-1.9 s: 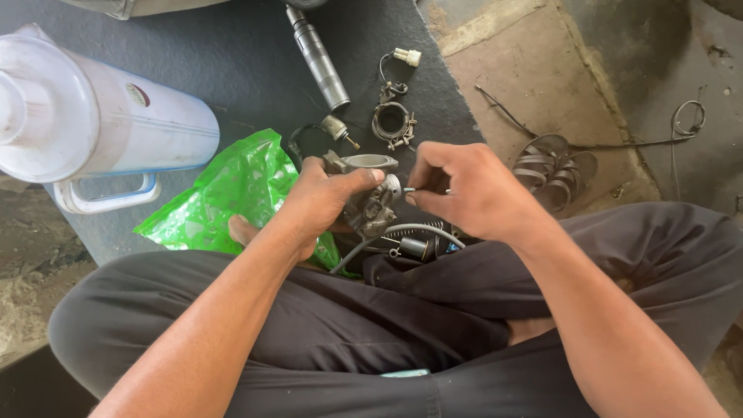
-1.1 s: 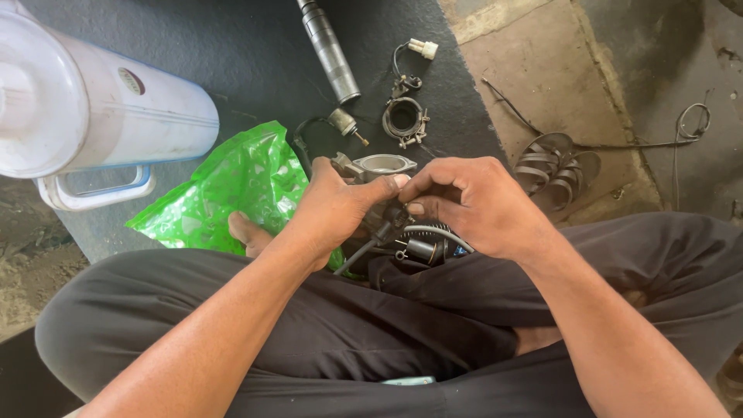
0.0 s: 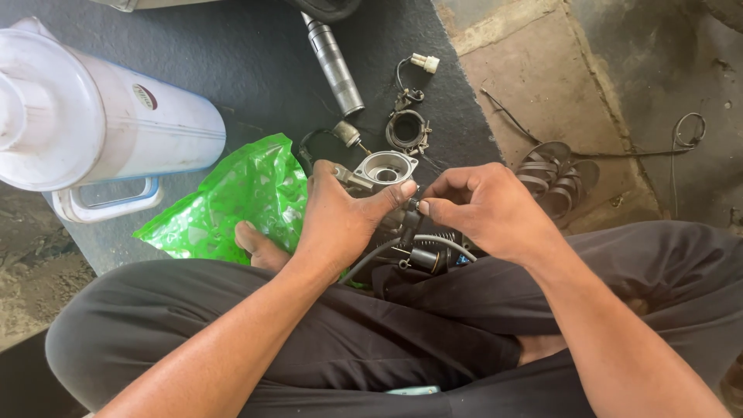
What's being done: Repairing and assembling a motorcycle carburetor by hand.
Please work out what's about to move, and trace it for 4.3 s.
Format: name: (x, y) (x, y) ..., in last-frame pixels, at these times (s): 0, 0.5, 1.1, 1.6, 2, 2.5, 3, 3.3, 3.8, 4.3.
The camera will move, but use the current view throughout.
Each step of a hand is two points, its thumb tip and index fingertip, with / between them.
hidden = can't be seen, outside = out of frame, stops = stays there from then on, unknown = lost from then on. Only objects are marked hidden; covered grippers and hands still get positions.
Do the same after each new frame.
metal carburetor body: (384, 192) (383, 192) (382, 183) (346, 162) (397, 192) (402, 210) (396, 220) (401, 223) (401, 219) (401, 210)
green-handled screwdriver: hidden hidden outside outside outside (558, 346) (554, 237) (545, 236) (556, 234) (537, 229)
left hand: (408, 188)/(349, 177) (408, 190)/(348, 178) (407, 186)/(345, 167) (374, 165)/(291, 130) (410, 168)/(362, 150) (410, 179)/(361, 159) (395, 181)/(357, 169) (401, 182)/(363, 162) (404, 232)/(385, 198) (406, 218)/(387, 190)
right hand: (426, 207)/(426, 205) (423, 208)/(427, 206) (421, 206)/(438, 204) (445, 313)/(482, 292) outside/(471, 415) (548, 351)/(534, 330) (531, 247)/(596, 228) (530, 243)/(590, 209) (536, 241)/(600, 210) (528, 240)/(591, 212)

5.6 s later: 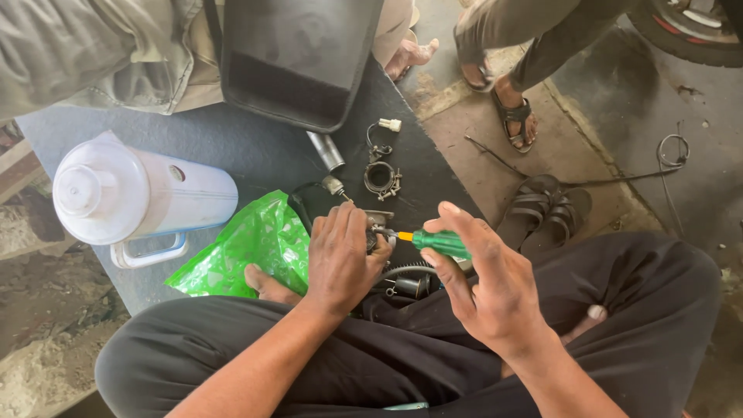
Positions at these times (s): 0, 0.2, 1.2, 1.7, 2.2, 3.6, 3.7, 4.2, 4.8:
metal carburetor body: (376, 235) (378, 235) hidden hidden (387, 272) (371, 269) (370, 269) (374, 272) (368, 295)
green-handled screwdriver: (427, 240) (428, 238) hidden hidden (453, 315) (419, 273) (416, 273) (426, 268) (417, 298)
right hand: (430, 250)/(452, 207) (422, 258)/(450, 190) unknown

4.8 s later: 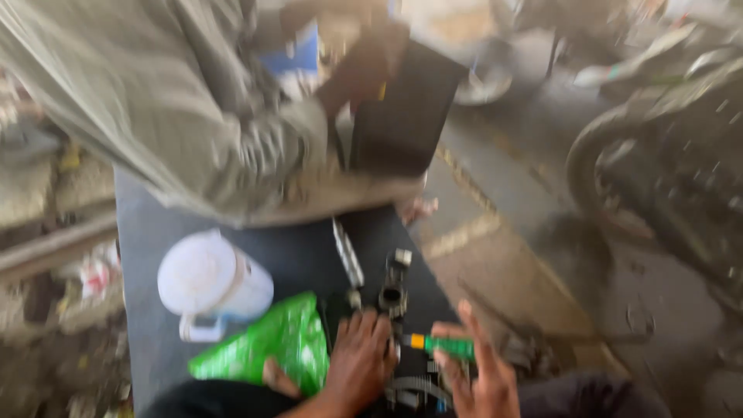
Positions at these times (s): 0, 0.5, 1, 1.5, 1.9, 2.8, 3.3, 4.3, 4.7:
metal carburetor body: (389, 354) (389, 322) (377, 322) (375, 319) (367, 302) (364, 294) (360, 295) (365, 308) (363, 305)
green-handled screwdriver: (439, 344) (435, 321) (431, 317) (430, 319) (430, 333) (430, 346) (434, 351) (434, 357) (428, 366)
left hand: (393, 348)/(386, 328) (393, 320)/(386, 307) (375, 350)/(368, 286) (374, 359)/(378, 288) (379, 337)/(367, 286) (359, 320)/(389, 293) (369, 313)/(386, 290) (365, 328)/(368, 313) (361, 330)/(368, 311)
right hand: (445, 351)/(468, 305) (434, 326)/(456, 291) (438, 325)/(448, 294) (438, 328)/(449, 299) (443, 351)/(444, 322) (445, 368)/(436, 335) (444, 369)/(443, 341) (436, 368)/(424, 354) (453, 397)/(430, 362)

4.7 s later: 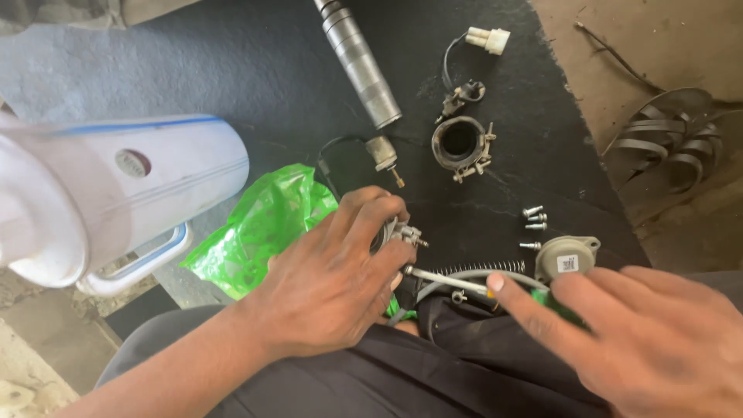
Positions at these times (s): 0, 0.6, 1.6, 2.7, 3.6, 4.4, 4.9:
metal carburetor body: (395, 238) (395, 237) (388, 238) (381, 233) (378, 234) (368, 194) (374, 202)
green-handled screwdriver: (511, 295) (513, 308) (510, 299) (488, 279) (574, 164) (469, 153) (462, 169)
left hand: (396, 282)/(406, 251) (395, 287)/(405, 254) (394, 278)/(398, 247) (388, 275)/(389, 238) (373, 250)/(381, 224) (358, 241)/(375, 148) (358, 233)/(376, 151)
right hand: (554, 350)/(515, 289) (529, 327)/(506, 285) (545, 336)/(484, 290) (528, 300)/(499, 258) (582, 203)/(567, 146) (480, 168)/(472, 138) (470, 178)/(463, 147)

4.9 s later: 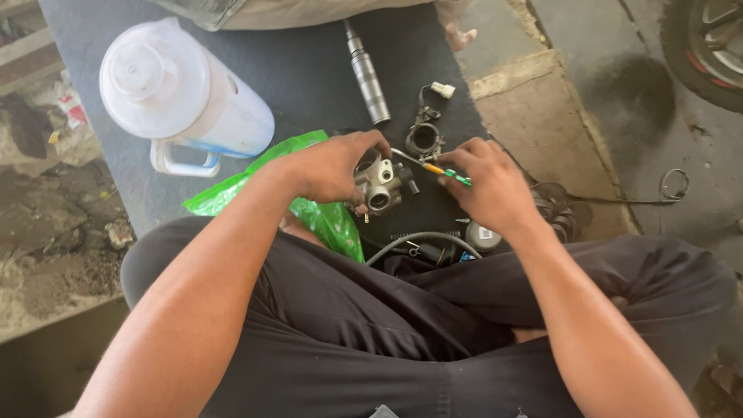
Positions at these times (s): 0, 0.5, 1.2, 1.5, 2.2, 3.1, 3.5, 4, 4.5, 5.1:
metal carburetor body: (377, 187) (385, 192) (385, 228) (374, 217) (382, 226) (393, 223) (398, 215) (399, 207) stops
green-handled screwdriver: (441, 172) hidden hidden hidden hidden (469, 174) stops
left hand: (361, 207)/(385, 152) (365, 227)/(395, 154) (364, 252)/(395, 205) (377, 233)/(394, 210) (381, 246)/(399, 215) (377, 248)/(406, 195) (384, 243)/(414, 181) (401, 239)/(411, 171) (404, 201)/(398, 180) (400, 210)/(414, 182)
right hand: (444, 183)/(442, 161) (420, 213)/(414, 179) (424, 243)/(409, 218) (418, 223)/(401, 215) (419, 233)/(403, 220) (425, 243)/(413, 207) (429, 242)/(417, 205) (432, 239)/(424, 203) (437, 233)/(428, 198) (436, 227)/(427, 195)

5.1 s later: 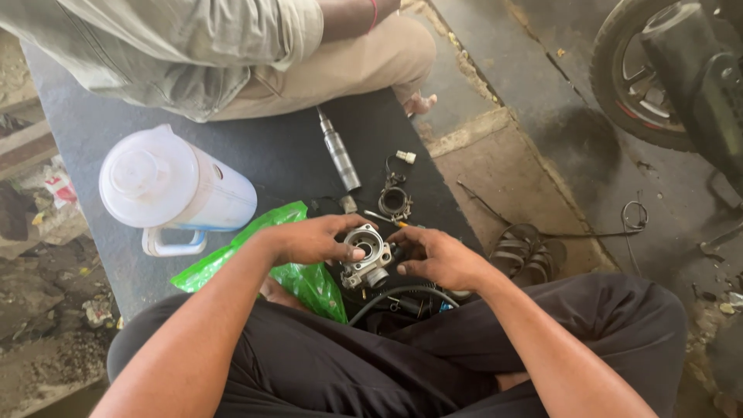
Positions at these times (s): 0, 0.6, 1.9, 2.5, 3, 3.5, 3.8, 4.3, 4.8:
metal carburetor body: (366, 255) (369, 261) (363, 264) (360, 280) (353, 267) (340, 258) (366, 258) (372, 238) (373, 238)
green-handled screwdriver: (402, 225) (402, 225) (402, 225) (402, 225) (402, 225) (402, 225) (402, 225) (402, 225) (376, 204)
left hand: (363, 260)/(376, 232) (352, 279)/(380, 234) (349, 298)/(377, 249) (353, 292)/(375, 257) (346, 277)/(363, 246) (347, 260)/(355, 249) (360, 274)/(375, 219) (366, 271)/(396, 213) (372, 258)/(380, 249)
right hand: (399, 271)/(390, 242) (401, 269)/(390, 246) (386, 280)/(386, 263) (373, 297)/(386, 290) (377, 289)/(376, 281) (382, 281)/(378, 276) (488, 191)/(483, 186) (445, 187)/(442, 186) (412, 213)/(413, 206)

